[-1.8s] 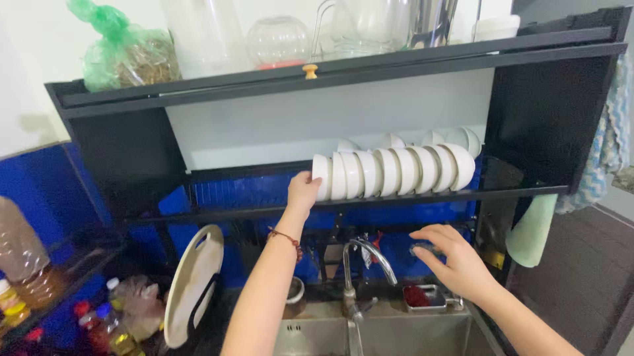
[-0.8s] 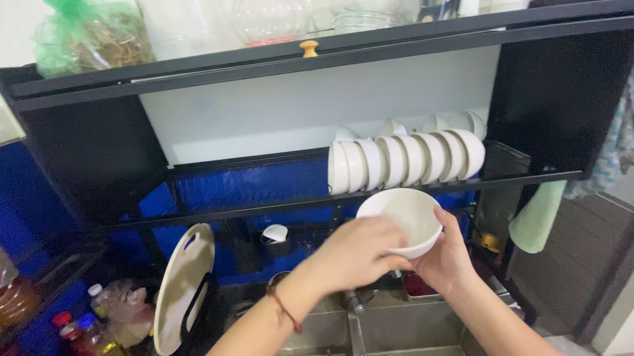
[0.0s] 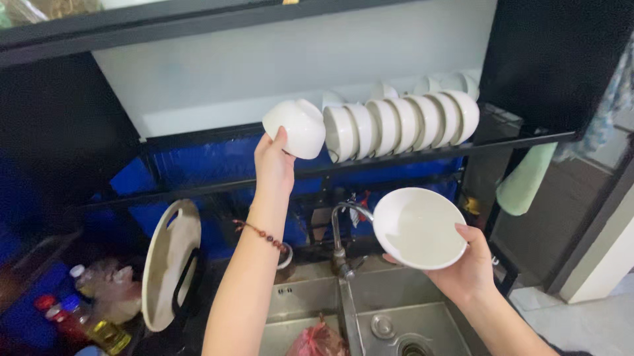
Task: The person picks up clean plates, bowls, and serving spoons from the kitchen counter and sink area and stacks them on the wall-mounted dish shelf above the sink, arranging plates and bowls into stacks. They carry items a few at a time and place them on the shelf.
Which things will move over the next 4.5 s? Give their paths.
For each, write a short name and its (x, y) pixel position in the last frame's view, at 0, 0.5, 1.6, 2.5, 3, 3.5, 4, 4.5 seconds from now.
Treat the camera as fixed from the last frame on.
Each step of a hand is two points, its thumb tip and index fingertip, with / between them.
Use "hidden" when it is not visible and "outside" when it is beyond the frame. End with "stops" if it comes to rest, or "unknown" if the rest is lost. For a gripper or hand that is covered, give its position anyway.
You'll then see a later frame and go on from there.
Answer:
small white bowl: (419, 228) (370, 270) outside outside outside outside outside outside
small white bowl: (294, 129) (290, 264) hidden hidden hidden hidden hidden hidden
left hand: (280, 128)/(286, 118) (268, 277)/(274, 261) unknown
right hand: (456, 224)/(420, 206) (395, 268)/(367, 254) outside outside outside outside outside outside

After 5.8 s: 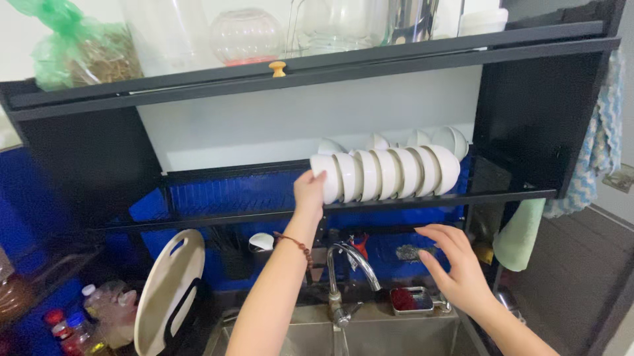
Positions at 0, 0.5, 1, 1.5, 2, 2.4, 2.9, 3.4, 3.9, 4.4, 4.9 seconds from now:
small white bowl: (325, 179) (366, 220) (419, 252) (446, 268) (311, 296) outside outside outside outside outside outside
small white bowl: (348, 177) (348, 177) (347, 178) (329, 173) (242, 313) outside outside outside outside outside outside
left hand: (327, 166)/(327, 161) (363, 253)/(362, 249) (357, 173)/(340, 155) (317, 166)/(323, 160) (241, 337)/(241, 321) outside outside outside outside outside outside
right hand: (423, 252)/(421, 229) (429, 220)/(392, 213) (455, 242)/(429, 236) (472, 276)/(444, 247) (338, 286)/(316, 286) outside outside outside outside outside outside

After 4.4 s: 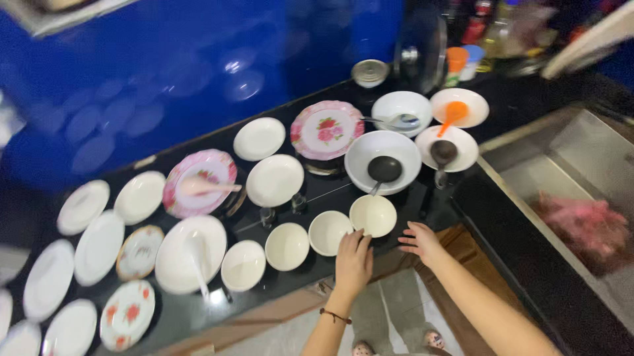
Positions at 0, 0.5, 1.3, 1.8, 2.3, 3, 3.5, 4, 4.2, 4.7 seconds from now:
small white bowl: hidden hidden hidden hidden hidden hidden hidden outside outside (485, 217)
small white bowl: hidden hidden hidden hidden hidden hidden hidden outside (511, 201) (373, 244)
left hand: (369, 250)/(368, 236) (534, 302)/(543, 299) outside unknown
right hand: (409, 222)/(407, 223) outside unknown

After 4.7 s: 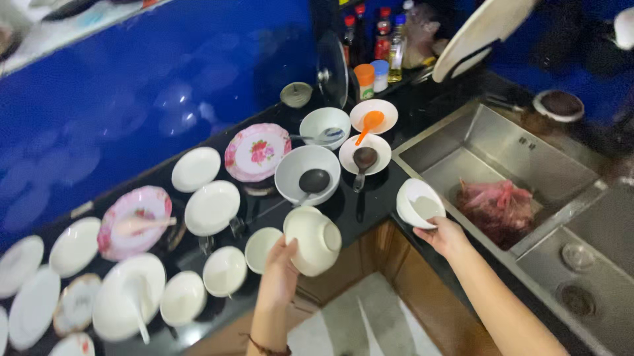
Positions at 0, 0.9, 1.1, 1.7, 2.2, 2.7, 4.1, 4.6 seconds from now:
small white bowl: (420, 204) (408, 201) (400, 200) (378, 190) stops
small white bowl: (313, 242) (347, 214) (343, 213) (339, 206) (341, 212) stops
left hand: (292, 243)/(301, 229) (361, 235)/(362, 228) (357, 235)/(357, 228) (351, 227)/(351, 222) (347, 236)/(343, 220) (369, 268)/(372, 260) outside outside
right hand: (429, 218)/(424, 214) (422, 214)/(417, 210) (414, 212)/(411, 206) (390, 197)/(389, 195) (398, 192)/(398, 200) (436, 235)/(436, 238) unknown

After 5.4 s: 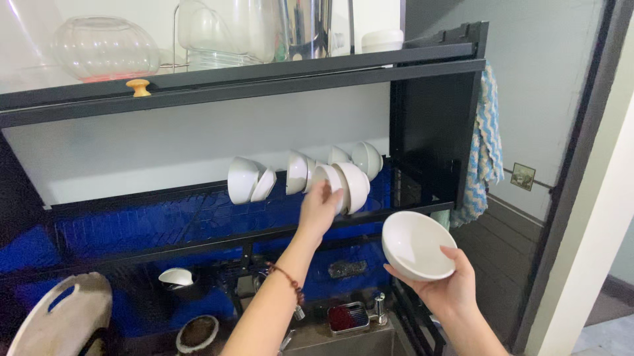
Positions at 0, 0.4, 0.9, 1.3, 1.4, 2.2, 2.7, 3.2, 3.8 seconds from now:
small white bowl: (419, 245) (417, 262) (325, 302) outside outside outside outside outside outside
small white bowl: (328, 189) (316, 187) (241, 271) outside outside outside outside outside outside
left hand: (339, 188)/(326, 176) (311, 180)/(312, 173) (231, 287)/(236, 271) outside outside outside outside outside outside
right hand: (443, 248)/(424, 234) (427, 274)/(409, 256) (347, 306)/(331, 311) outside outside outside outside outside outside

